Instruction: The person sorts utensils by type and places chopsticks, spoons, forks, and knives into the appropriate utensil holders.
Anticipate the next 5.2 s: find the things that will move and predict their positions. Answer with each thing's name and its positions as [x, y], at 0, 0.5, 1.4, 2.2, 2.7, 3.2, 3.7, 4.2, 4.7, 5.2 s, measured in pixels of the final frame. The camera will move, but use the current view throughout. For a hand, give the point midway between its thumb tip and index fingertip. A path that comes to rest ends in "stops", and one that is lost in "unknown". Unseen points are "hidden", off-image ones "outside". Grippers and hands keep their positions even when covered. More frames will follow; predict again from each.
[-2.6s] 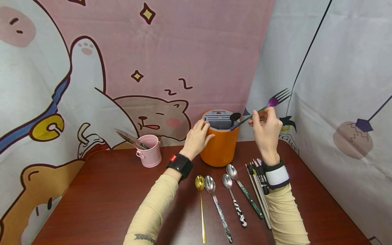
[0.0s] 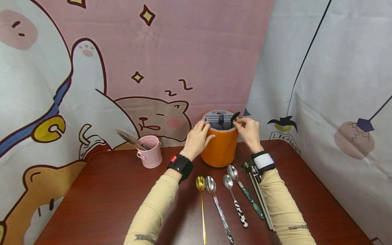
long gold spoon: [203, 208] [203, 208] [203, 208] [203, 208] [202, 211] [202, 210] [206, 203] [223, 178] [243, 149] [265, 114]
right hand: [235, 122] [237, 127] [218, 166] [202, 205] [202, 206] [201, 208] [205, 199] [222, 178] [244, 149] [261, 115]

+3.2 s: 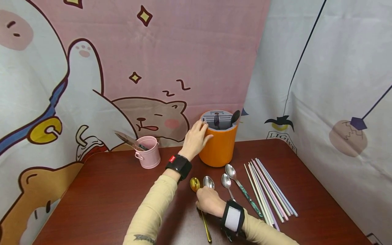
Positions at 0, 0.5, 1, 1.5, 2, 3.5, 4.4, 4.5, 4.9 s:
long gold spoon: [201, 210] [205, 202] [221, 177] [241, 148] [262, 114] [234, 122] [232, 126] stops
right hand: [199, 208] [204, 199] [220, 177] [241, 148] [258, 115] [232, 123] [230, 139] [227, 144] [216, 168]

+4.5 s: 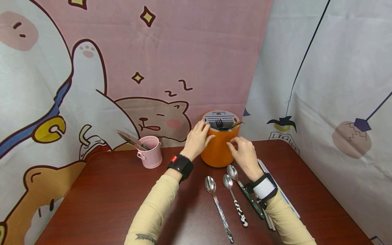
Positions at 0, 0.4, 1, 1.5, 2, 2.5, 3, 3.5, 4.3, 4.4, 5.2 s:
spoon with grey marbled handle: [219, 208] [219, 208] [219, 208] [219, 209] [219, 209] [222, 201] [227, 173] [240, 143] [259, 122] [259, 120] [241, 122]
right hand: [229, 144] [218, 168] [214, 201] [215, 204] [216, 204] [220, 196] [228, 169] [243, 142] [260, 120] [262, 119] [243, 121]

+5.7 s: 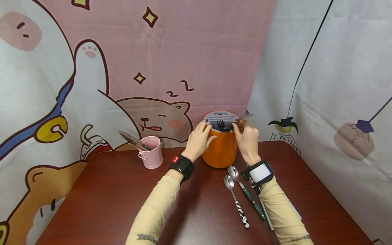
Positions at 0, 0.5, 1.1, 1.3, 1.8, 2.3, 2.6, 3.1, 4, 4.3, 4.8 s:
spoon with cow-print handle: [236, 201] [236, 201] [236, 201] [236, 201] [236, 201] [236, 201] [236, 201] [237, 202] [237, 196] [238, 184] [242, 160]
right hand: [235, 125] [231, 127] [234, 132] [234, 137] [232, 159] [232, 188] [232, 195] [233, 197] [234, 189] [236, 177] [243, 153]

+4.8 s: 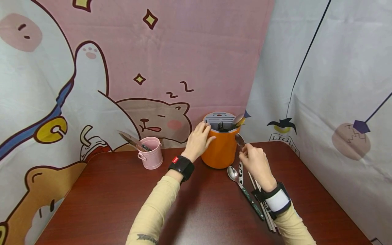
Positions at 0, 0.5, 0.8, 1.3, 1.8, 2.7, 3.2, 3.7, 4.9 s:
spoon with cow-print handle: [241, 160] [247, 136] [247, 127] [237, 125] [232, 125] stops
right hand: [242, 154] [250, 132] [250, 126] [240, 122] [232, 126] [236, 139] [239, 169] [241, 186] [241, 189]

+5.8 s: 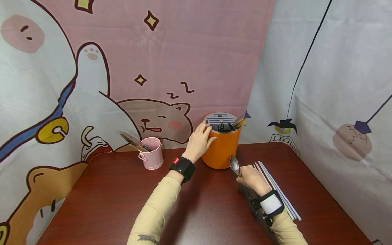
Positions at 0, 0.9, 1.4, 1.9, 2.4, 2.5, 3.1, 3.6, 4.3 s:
spoon with green handle: [244, 186] [244, 159] [251, 145] [261, 131] [262, 125] [261, 124] [252, 124] [245, 125] [238, 124]
right hand: [242, 182] [245, 156] [253, 143] [261, 130] [262, 123] [260, 122] [251, 123] [246, 124] [237, 125]

